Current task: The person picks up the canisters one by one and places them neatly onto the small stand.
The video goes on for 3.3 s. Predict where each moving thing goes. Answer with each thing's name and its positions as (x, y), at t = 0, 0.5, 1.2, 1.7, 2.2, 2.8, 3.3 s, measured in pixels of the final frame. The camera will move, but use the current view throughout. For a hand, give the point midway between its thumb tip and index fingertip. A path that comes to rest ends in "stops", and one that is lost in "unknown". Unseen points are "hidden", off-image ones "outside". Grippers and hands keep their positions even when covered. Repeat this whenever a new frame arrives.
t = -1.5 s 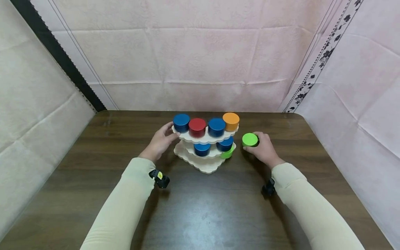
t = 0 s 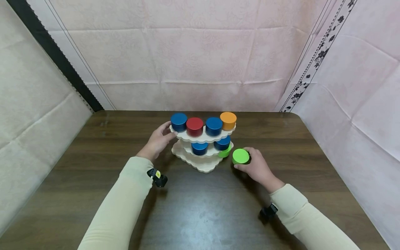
green canister: (241, 157) (231, 162) (220, 164) (215, 165) (213, 164) (210, 163) (209, 161)
right hand: (238, 157) (229, 162) (217, 164) (212, 165) stops

